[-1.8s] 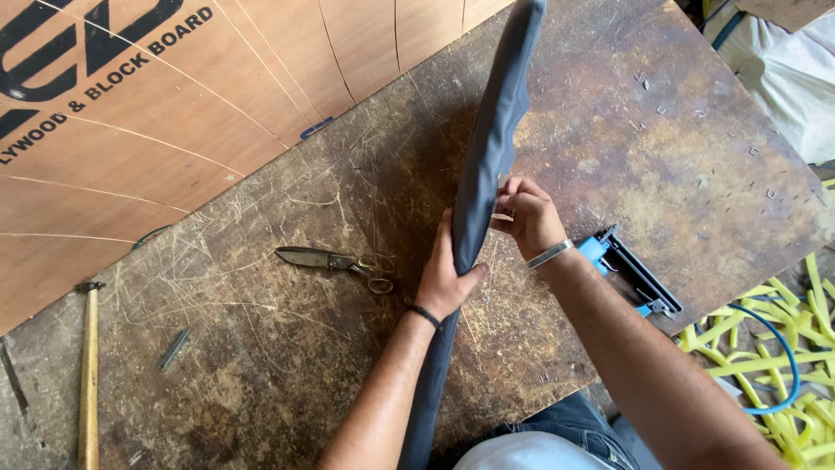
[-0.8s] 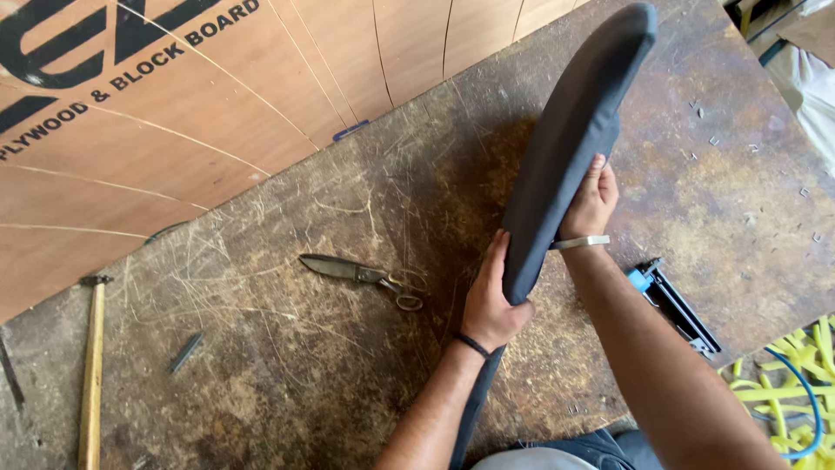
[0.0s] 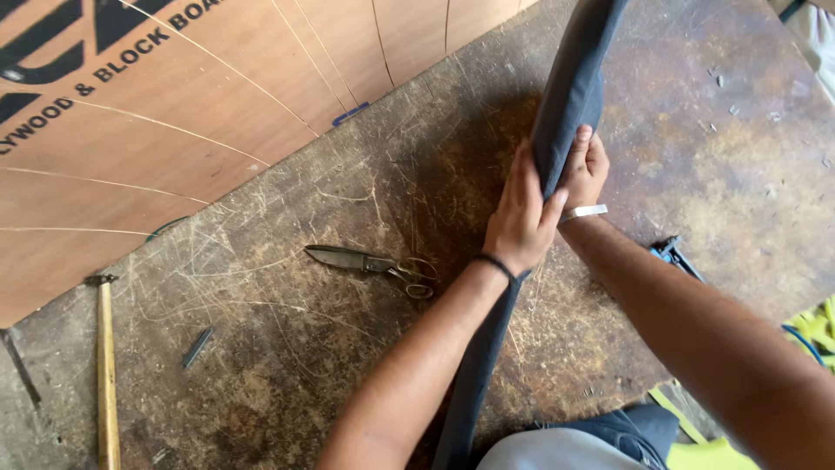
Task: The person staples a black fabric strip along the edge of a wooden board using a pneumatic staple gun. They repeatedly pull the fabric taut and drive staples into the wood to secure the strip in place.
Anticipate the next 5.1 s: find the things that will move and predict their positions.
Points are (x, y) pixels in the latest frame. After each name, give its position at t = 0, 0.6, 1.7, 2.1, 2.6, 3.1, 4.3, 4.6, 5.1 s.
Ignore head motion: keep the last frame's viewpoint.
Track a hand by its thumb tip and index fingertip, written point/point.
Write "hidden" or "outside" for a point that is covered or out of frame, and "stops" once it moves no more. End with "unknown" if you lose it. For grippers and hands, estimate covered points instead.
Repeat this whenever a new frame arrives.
wooden board covered in black fabric: (538, 209) (527, 225) (507, 236) (501, 253) (447, 295) stops
blue pneumatic staple gun: (675, 258) (692, 297) (689, 245) (660, 258) (542, 294) (506, 317) (553, 350) (544, 343) (568, 353)
strip of metal staples: hidden hidden hidden hidden hidden hidden (251, 336) (325, 311) hidden
left hand: (576, 178)/(534, 126) (544, 206)/(511, 149) (520, 203)/(480, 167) (507, 228)/(462, 196) (496, 331)/(464, 302) (214, 329)/(200, 316) (256, 352)/(248, 350) (335, 334)/(326, 319) (497, 362)/(497, 343)
right hand: (594, 131)/(571, 134) (662, 332)/(689, 289) (652, 263)/(658, 263) (630, 263)/(607, 246) (537, 292)/(526, 284) (517, 320)/(501, 296) (548, 364)/(523, 327) (543, 360)/(515, 326) (570, 373)/(535, 335)

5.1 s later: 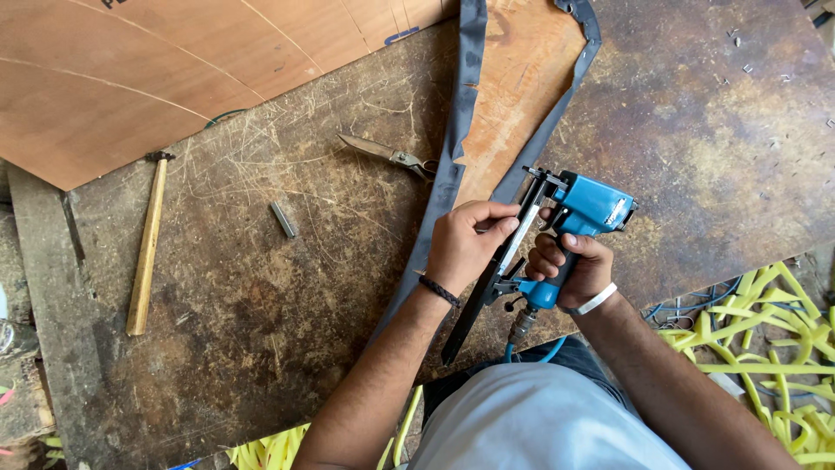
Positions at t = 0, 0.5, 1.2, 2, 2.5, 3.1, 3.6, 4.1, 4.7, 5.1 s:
wooden board covered in black fabric: (476, 189) (476, 189) (493, 179) (565, 158) (571, 133) (570, 132) (570, 158) (562, 163) stops
blue pneumatic staple gun: (569, 230) (592, 210) (623, 163) (667, 202) (667, 202) (667, 202) (658, 162) (610, 138) (647, 177) (647, 177)
left hand: (512, 222)/(514, 209) (485, 248)/(503, 243) (495, 152)/(471, 130) (563, 190)/(538, 131) (591, 73)/(586, 47) (571, 131)/(553, 74) (565, 137)/(551, 79) (562, 140)/(546, 87) (577, 143)/(555, 110) (561, 133)/(551, 101)
right hand: (569, 236)/(544, 214) (589, 218)/(569, 198) (624, 187)/(631, 166) (602, 129)/(593, 128) (616, 98)/(593, 98) (595, 141)/(597, 145) (650, 180)/(653, 163) (617, 161)/(626, 156) (577, 156)/(563, 160) (576, 149)/(559, 153)

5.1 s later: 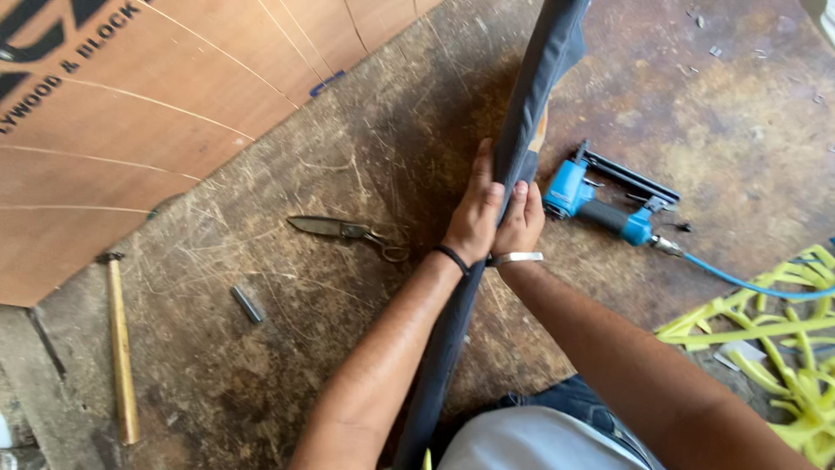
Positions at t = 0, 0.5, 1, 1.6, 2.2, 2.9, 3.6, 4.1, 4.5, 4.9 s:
wooden board covered in black fabric: (500, 209) (494, 219) (487, 223) (491, 225) (481, 234) (521, 173) (537, 132) (519, 148) (513, 135) (518, 174)
blue pneumatic staple gun: (605, 198) (605, 198) (610, 191) (541, 190) (524, 223) (589, 225) stops
left hand: (492, 181)/(479, 140) (496, 219)/(473, 172) (486, 215)/(465, 158) (488, 216)/(463, 153) (484, 242)/(460, 169) (548, 167)/(513, 93) (555, 64)/(543, 11) (571, 60)/outside (591, 8)/outside (544, 77)/outside
right hand: (519, 184)/(503, 189) (514, 184)/(501, 191) (584, 236)/(613, 181) (555, 222)/(558, 212) (546, 248)/(550, 232) (586, 74)/(575, 79) (605, 37)/(593, 52) (594, 34)/(573, 53) (570, 22)/(555, 30) (548, 60)/(547, 76)

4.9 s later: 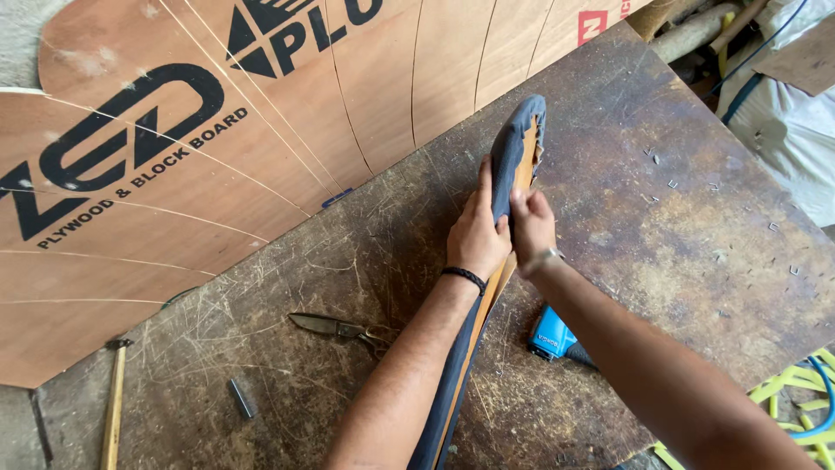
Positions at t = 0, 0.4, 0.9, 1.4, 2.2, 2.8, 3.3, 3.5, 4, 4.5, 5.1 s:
wooden board covered in black fabric: (485, 294) (488, 292) (503, 284) (492, 294) (485, 306) (491, 280) (502, 278) (506, 278) (494, 299) (499, 300) (493, 296)
blue pneumatic staple gun: (561, 337) (578, 324) (564, 189) (552, 230) (534, 256) (633, 296) (637, 312) stops
left hand: (503, 216)/(478, 157) (505, 214)/(474, 164) (510, 212)/(475, 164) (505, 256)/(480, 199) (491, 294)/(465, 237) (462, 402)/(439, 365) (508, 344)/(474, 295) (494, 439)/(458, 380) (463, 453)/(447, 392) (482, 377)/(471, 327) (478, 377)/(463, 334)
right hand: (511, 193)/(511, 205) (576, 356)/(586, 310) (570, 213)/(571, 188) (563, 252)/(564, 228) (549, 284)/(551, 267) (608, 322)/(614, 294) (512, 349)/(504, 346) (499, 351)/(491, 353) (506, 334)/(495, 343) (518, 339)/(505, 341) (506, 331)/(496, 337)

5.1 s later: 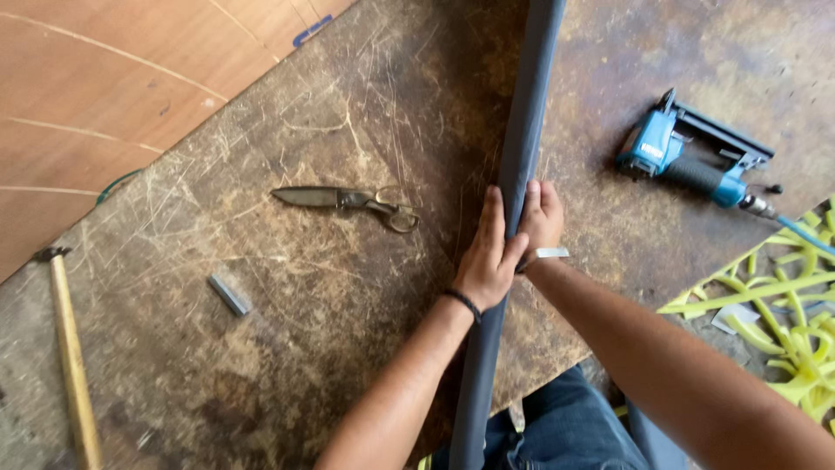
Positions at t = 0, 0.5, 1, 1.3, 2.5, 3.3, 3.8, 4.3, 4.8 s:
wooden board covered in black fabric: (524, 131) (524, 127) (532, 117) (540, 102) (548, 164) (548, 154) (546, 136) (536, 125) (528, 106)
blue pneumatic staple gun: (689, 153) (689, 153) (605, 159) (581, 156) (670, 208) stops
left hand: (518, 227)/(491, 183) (513, 228)/(498, 167) (519, 220)/(500, 160) (515, 215)/(493, 154) (515, 315)/(498, 255) (508, 280)/(492, 228) (520, 275)/(496, 214) (519, 218)/(498, 175) (493, 264)/(477, 202)
right hand: (537, 180)/(523, 191) (640, 179)/(676, 146) (611, 194)/(619, 173) (581, 188)/(596, 177) (527, 273)/(515, 268) (549, 241)/(531, 237) (542, 234)/(526, 242) (528, 223)/(515, 236) (520, 227)/(529, 226)

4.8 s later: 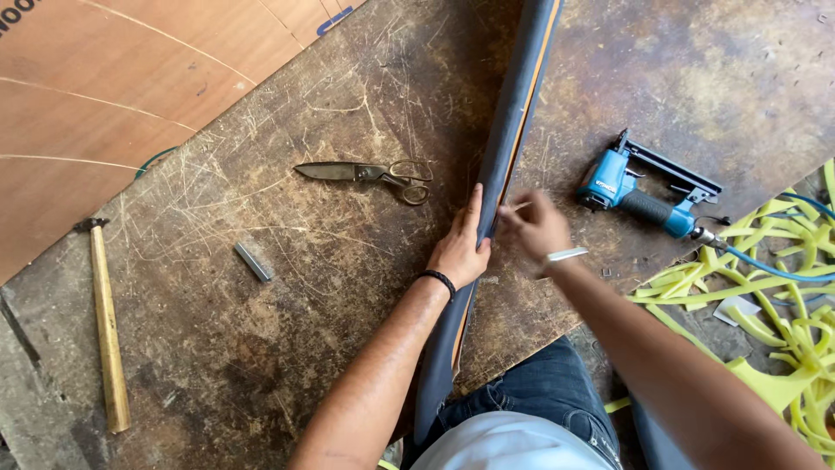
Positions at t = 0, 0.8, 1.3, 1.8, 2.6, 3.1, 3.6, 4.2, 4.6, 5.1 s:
wooden board covered in black fabric: (517, 98) (518, 118) (517, 123) (516, 121) (529, 140) (527, 139) (530, 118) (524, 130) (527, 137) (522, 145)
blue pneumatic staple gun: (645, 187) (558, 193) (535, 231) (617, 212) (623, 219) (623, 219) (623, 219) (610, 206) (535, 253) (523, 284)
left hand: (487, 242)/(472, 184) (486, 236)/(469, 177) (486, 243)/(469, 180) (491, 241)/(475, 184) (532, 230)/(494, 185) (477, 305)/(463, 261) (506, 253)/(485, 209) (478, 288)/(463, 232) (480, 286)/(465, 230) (483, 304)/(460, 233)
right hand: (512, 209)/(520, 210) (550, 215)/(556, 212) (531, 254)/(544, 256) (588, 240)/(597, 197) (512, 267)/(505, 272) (516, 256)/(504, 266) (505, 252)/(499, 253) (593, 241)/(612, 184) (539, 275)/(561, 268) (534, 308)/(560, 297)

